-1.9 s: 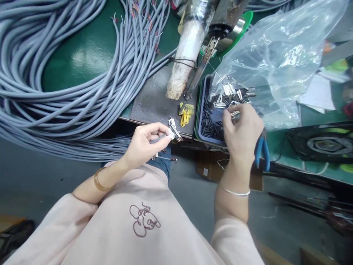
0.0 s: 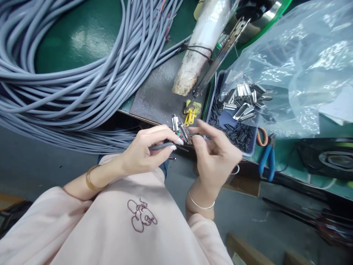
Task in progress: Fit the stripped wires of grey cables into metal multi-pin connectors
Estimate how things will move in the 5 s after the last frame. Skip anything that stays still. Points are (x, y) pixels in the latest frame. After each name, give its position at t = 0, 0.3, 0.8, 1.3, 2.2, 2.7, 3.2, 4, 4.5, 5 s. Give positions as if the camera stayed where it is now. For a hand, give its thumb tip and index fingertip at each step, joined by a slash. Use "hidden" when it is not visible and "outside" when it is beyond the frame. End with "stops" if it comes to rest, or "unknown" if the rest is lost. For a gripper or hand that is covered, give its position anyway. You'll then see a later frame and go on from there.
metal multi-pin connector: (184, 133) (186, 134) (179, 124) (181, 114) (185, 105) (185, 109) (186, 105) (183, 117) (177, 136) (176, 124)
grey cable with stripped wires: (161, 146) (164, 146) (161, 132) (165, 119) (170, 110) (171, 112) (172, 109) (168, 122) (160, 143) (158, 132)
thin silver solder wire: hidden hidden hidden hidden hidden hidden hidden (220, 96) (208, 103) (197, 109)
left hand: (175, 148)/(180, 147) (177, 147)/(179, 151) (173, 135)/(168, 137) (180, 124)/(171, 122) (185, 116)/(175, 114) (183, 119)/(175, 117) (186, 114)/(176, 113) (178, 129)/(175, 128) (169, 146)/(170, 148) (171, 129)/(170, 131)
right hand: (193, 135)/(196, 122) (188, 135)/(184, 129) (232, 146)/(244, 137) (185, 126)/(184, 129) (202, 120)/(201, 117) (190, 124)/(190, 128) (187, 115)/(187, 117) (213, 133)/(225, 126) unknown

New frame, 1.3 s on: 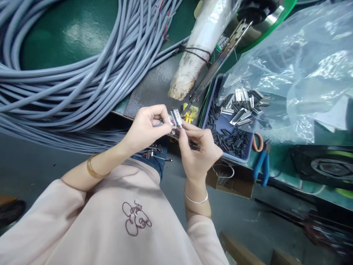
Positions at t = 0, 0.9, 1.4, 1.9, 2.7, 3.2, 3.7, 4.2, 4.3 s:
metal multi-pin connector: (177, 119) (181, 110) (181, 114) (182, 110) (178, 122) (172, 141) (171, 129) (179, 113) (180, 113)
grey cable with stripped wires: (160, 124) (165, 115) (166, 116) (167, 114) (163, 127) (154, 148) (152, 136) (159, 123) (160, 122)
thin silver solder wire: hidden hidden hidden hidden (217, 103) (204, 109) (194, 114) (198, 106) hidden
left hand: (175, 129)/(166, 126) (181, 121)/(170, 119) (178, 124)/(170, 122) (182, 120)/(171, 118) (173, 134)/(170, 133) (164, 151)/(165, 153) (166, 134)/(164, 136) (175, 120)/(174, 122) (177, 119)/(174, 121)
right hand: (180, 131)/(179, 134) (198, 127)/(197, 123) (186, 130)/(186, 134) (183, 120)/(183, 122) (208, 140)/(221, 135) unknown

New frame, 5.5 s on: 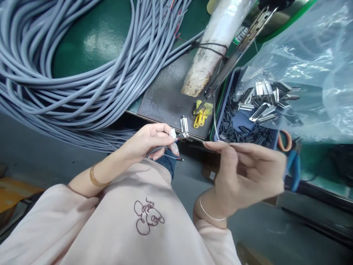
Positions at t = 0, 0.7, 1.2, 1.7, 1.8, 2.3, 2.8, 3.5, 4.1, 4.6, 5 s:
metal multi-pin connector: (184, 124) (182, 122) (211, 137) (247, 130) (252, 129) (242, 128) (197, 125) (195, 127) stops
grey cable with stripped wires: hidden hidden (151, 135) (174, 142) (180, 147) (181, 133) (181, 140) (181, 137) (183, 138) (183, 140) (182, 142)
thin silver solder wire: hidden (202, 105) (223, 118) (229, 113) (230, 112) (226, 102) (210, 109) stops
left hand: (181, 143)/(170, 142) (144, 124)/(146, 122) (150, 135)/(153, 135) (173, 148)/(163, 146) (180, 148)/(169, 148) (197, 135)/(186, 140) (200, 143)/(186, 147) (196, 141)/(185, 136) (193, 145)/(186, 140) (194, 145)/(187, 142) (194, 147)/(187, 144)

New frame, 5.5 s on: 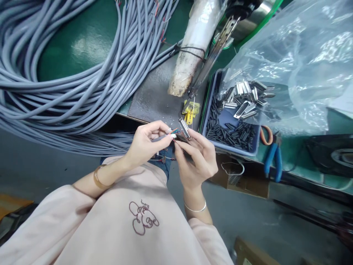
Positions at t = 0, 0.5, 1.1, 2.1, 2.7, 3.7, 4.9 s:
metal multi-pin connector: (185, 130) (195, 127) (183, 129) (190, 128) (183, 116) stops
grey cable with stripped wires: (161, 137) (156, 133) (158, 132) (157, 130) (162, 122) (162, 123) (162, 125)
left hand: (176, 137)/(170, 137) (169, 133)/(165, 135) (176, 131)/(170, 135) (174, 129)/(168, 133) (178, 118)/(173, 122) (176, 119)/(174, 125) (178, 126)/(174, 124)
right hand: (177, 144)/(176, 142) (194, 138)/(195, 140) (188, 134)/(187, 139) (192, 139)/(192, 139) (188, 131)/(188, 136) (188, 128)/(189, 133) (189, 128)/(190, 132)

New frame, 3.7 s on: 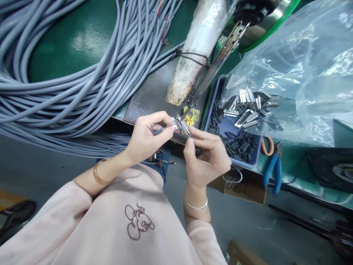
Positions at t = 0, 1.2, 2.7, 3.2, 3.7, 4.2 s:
left hand: (174, 128)/(171, 134) (176, 135)/(171, 134) (177, 126)/(168, 129) (180, 134)/(168, 133) (176, 129)/(169, 130) (177, 126)/(168, 127)
right hand: (186, 138)/(187, 144) (186, 138)/(187, 143) (183, 134)/(184, 138) (186, 135)/(187, 139) (182, 133)/(183, 138) (183, 131)/(184, 135)

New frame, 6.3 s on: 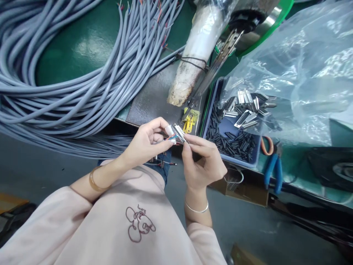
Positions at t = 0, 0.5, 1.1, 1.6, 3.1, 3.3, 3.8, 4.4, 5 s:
metal multi-pin connector: (179, 133) (180, 132) (180, 124) (183, 118) stops
grey cable with stripped wires: (162, 141) (160, 138) (159, 134) (160, 128) (158, 131) (160, 132) (162, 131) (163, 134) (161, 130)
left hand: (180, 146)/(169, 136) (176, 143)/(169, 139) (176, 133)/(170, 133) (177, 125)/(171, 128) (176, 127)/(171, 130) (173, 128)/(172, 136) (171, 125)/(171, 133) (172, 128)/(175, 133) (171, 126)/(173, 132)
right hand: (182, 143)/(184, 148) (185, 141)/(188, 145) (183, 136)/(185, 142) (185, 131)/(187, 137) (183, 130)/(185, 137) stops

